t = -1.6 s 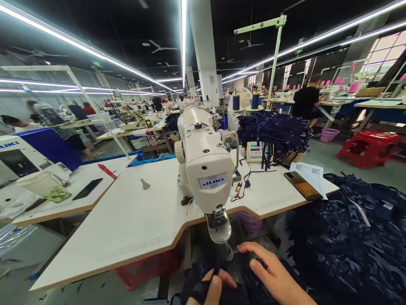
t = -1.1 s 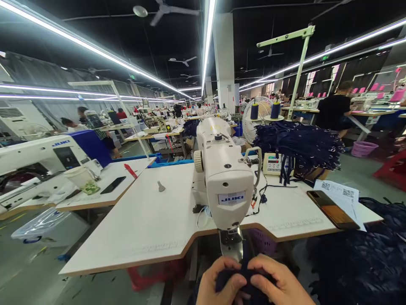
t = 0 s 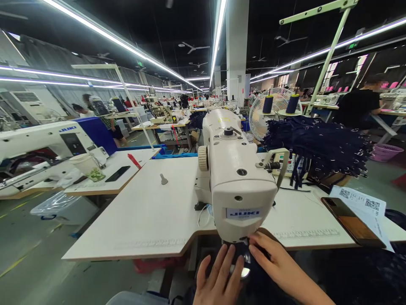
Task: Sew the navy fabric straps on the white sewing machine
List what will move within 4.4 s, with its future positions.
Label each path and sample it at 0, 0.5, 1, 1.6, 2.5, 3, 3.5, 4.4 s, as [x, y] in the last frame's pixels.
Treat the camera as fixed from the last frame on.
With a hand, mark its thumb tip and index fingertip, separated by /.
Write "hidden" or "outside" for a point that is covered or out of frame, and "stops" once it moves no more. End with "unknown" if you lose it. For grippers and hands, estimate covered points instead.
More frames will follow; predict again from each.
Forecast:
navy fabric piece with straps: [244, 269] [243, 269] [243, 268] [244, 267] [241, 263] [243, 261] [223, 278] [245, 271]
left hand: [241, 276]/[244, 259] [241, 273]/[240, 254] [242, 272]/[240, 254] [239, 271]/[239, 253] [240, 277]/[235, 254] [243, 276]/[239, 254] unknown
right hand: [249, 245]/[240, 236] [245, 239]/[235, 236] [246, 239]/[242, 251] [246, 239]/[248, 254] [245, 240]/[252, 257] [254, 251]/[251, 251] [259, 258]/[256, 263] [247, 236]/[247, 239]

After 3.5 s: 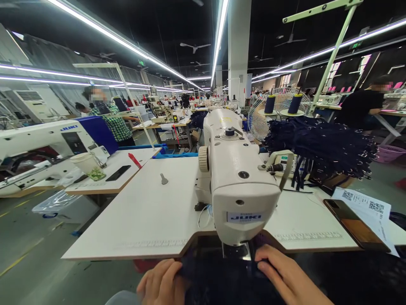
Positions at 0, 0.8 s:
navy fabric piece with straps: [223, 281] [246, 275]
right hand: [261, 261]/[257, 267] [248, 239]/[248, 242]

